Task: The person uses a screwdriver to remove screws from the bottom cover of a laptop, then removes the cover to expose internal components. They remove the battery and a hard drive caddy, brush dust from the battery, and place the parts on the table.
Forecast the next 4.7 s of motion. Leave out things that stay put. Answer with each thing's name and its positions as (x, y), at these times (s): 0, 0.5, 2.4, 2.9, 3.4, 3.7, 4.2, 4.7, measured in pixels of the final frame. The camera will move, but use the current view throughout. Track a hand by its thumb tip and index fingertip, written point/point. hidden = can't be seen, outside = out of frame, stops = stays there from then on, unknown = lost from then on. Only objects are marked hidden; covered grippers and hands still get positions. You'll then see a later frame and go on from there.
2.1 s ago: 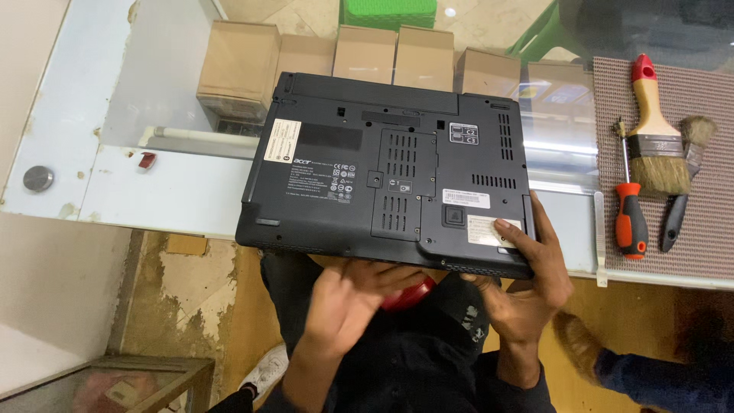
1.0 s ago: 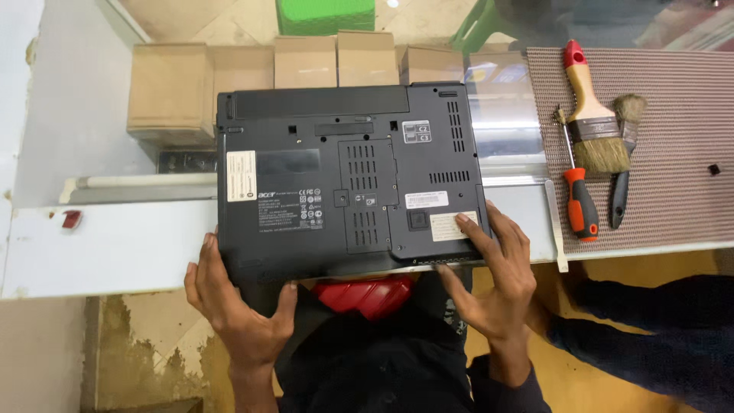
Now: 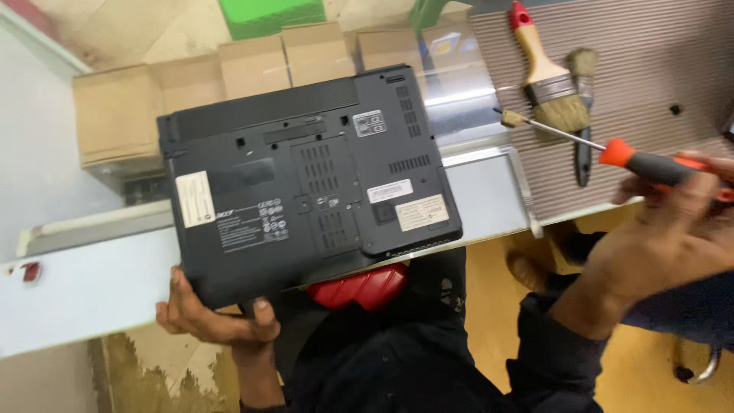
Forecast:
orange and black screwdriver: (622, 155) (438, 211) (359, 203) (372, 202) (375, 205) (355, 206) (362, 171) (367, 168)
left hand: (258, 308)/(181, 282) (244, 316)/(182, 285) (371, 235)/(361, 229) (377, 233)/(364, 239) (371, 233)/(362, 241) (373, 236)/(367, 226) (326, 199)/(338, 182) (350, 205)/(352, 197)
right hand: (706, 178)/(695, 169) (497, 181)/(502, 176) unknown

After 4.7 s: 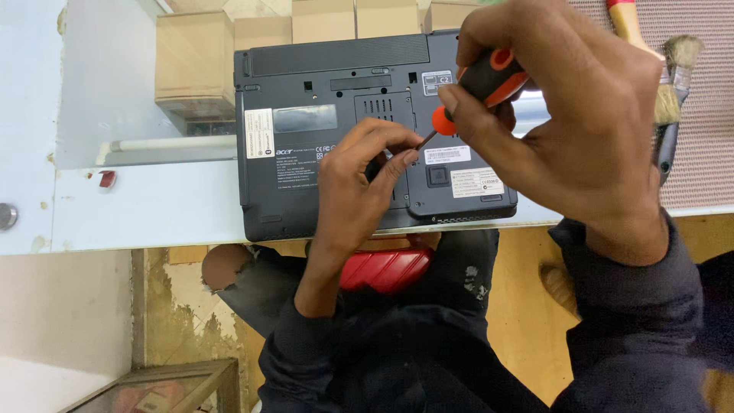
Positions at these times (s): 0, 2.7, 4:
orange and black screwdriver: (448, 117) (431, 115) (473, 73)
left hand: (419, 157)/(422, 150) (441, 147)/(424, 151) (384, 189)/(399, 159)

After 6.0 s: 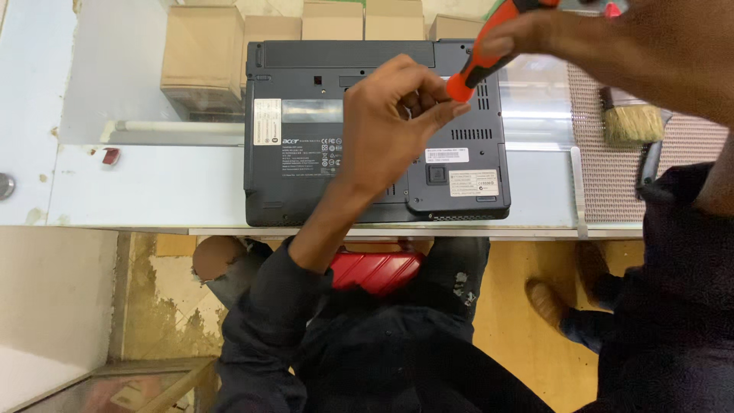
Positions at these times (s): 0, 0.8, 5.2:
left hand: (472, 115)/(451, 110) (465, 113)/(442, 116) (418, 123)/(437, 68)
right hand: (475, 55)/(541, 46) (465, 64)/(495, 59) unknown

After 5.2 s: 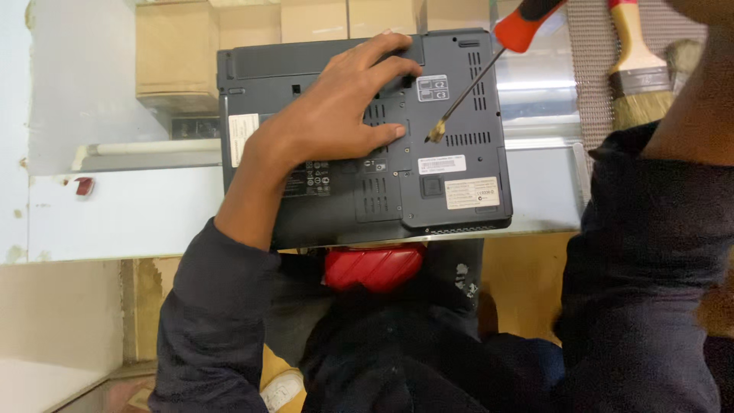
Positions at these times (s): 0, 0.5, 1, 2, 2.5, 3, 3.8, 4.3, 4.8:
orange and black screwdriver: hidden hidden (474, 225) (492, 220) (470, 217) (475, 227) (470, 229) (470, 239) (465, 226)
left hand: (404, 138)/(422, 76) (406, 163)/(422, 73) (407, 159)/(422, 73) (430, 229)/(422, 239) (479, 250)/(464, 222) (466, 247)/(462, 246) (456, 246)/(458, 225) (382, 196)/(392, 178) (410, 174)/(401, 72)

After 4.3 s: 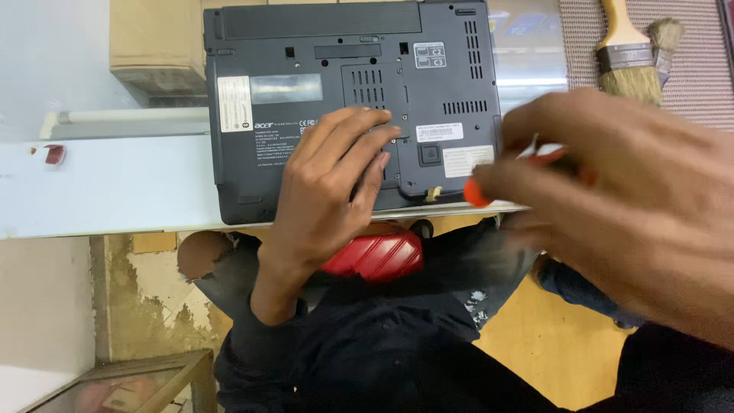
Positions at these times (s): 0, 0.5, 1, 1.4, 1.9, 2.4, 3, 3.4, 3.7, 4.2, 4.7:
orange and black screwdriver: (482, 190) (477, 176) (476, 175) (468, 180) (479, 172) (476, 177) (475, 179) (513, 74) (532, 20) (484, 29) (488, 39)
left hand: (387, 156)/(398, 137) (411, 141)/(401, 34) (399, 107)/(412, 101) (412, 108)/(408, 111) (416, 105)/(413, 111) (414, 111)/(403, 112) (421, 107)/(405, 102) (391, 65)/(396, 74) (353, 8)/(373, 19) outside (328, 4)/(335, 3)
right hand: (497, 240)/(494, 158) (491, 194)/(477, 139) (483, 186)/(477, 143) (477, 189)/(468, 141) (491, 177)/(484, 130) (480, 177)/(473, 132) (477, 174)/(474, 138) unknown

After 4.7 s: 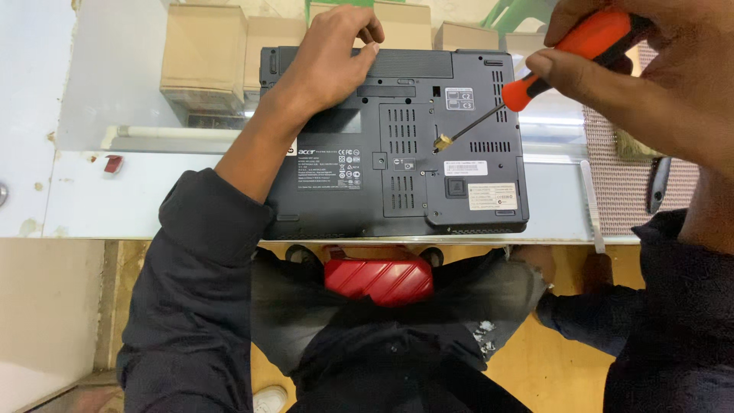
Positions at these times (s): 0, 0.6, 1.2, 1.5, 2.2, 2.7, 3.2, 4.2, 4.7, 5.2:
orange and black screwdriver: (521, 93) (502, 93) (430, 115) (392, 122) (387, 117) (410, 122) (413, 130) (463, 72) (477, 86) hidden
small black plastic cover piece: (380, 159) (380, 159) (380, 159) (380, 159) hidden hidden hidden (366, 134) (212, 120) hidden
left hand: (372, 48)/(379, 48) (372, 53)/(380, 58) (367, 47)/(375, 49) (354, 75)/(358, 90) (421, 155)/(401, 154) (432, 157)/(413, 149) (437, 161)/(408, 158) (378, 156)/(382, 147) (230, 126)/(226, 112) (314, 156)/(327, 131)
right hand: (526, 60)/(554, 53) (514, 64)/(541, 49) (445, 102)/(454, 92) (365, 112)/(456, 91) (413, 96)/(426, 72) (539, 46)/(497, 91) (440, 97)/(489, 71) (502, 15)/(505, 54) (507, 32)/(514, 58) unknown

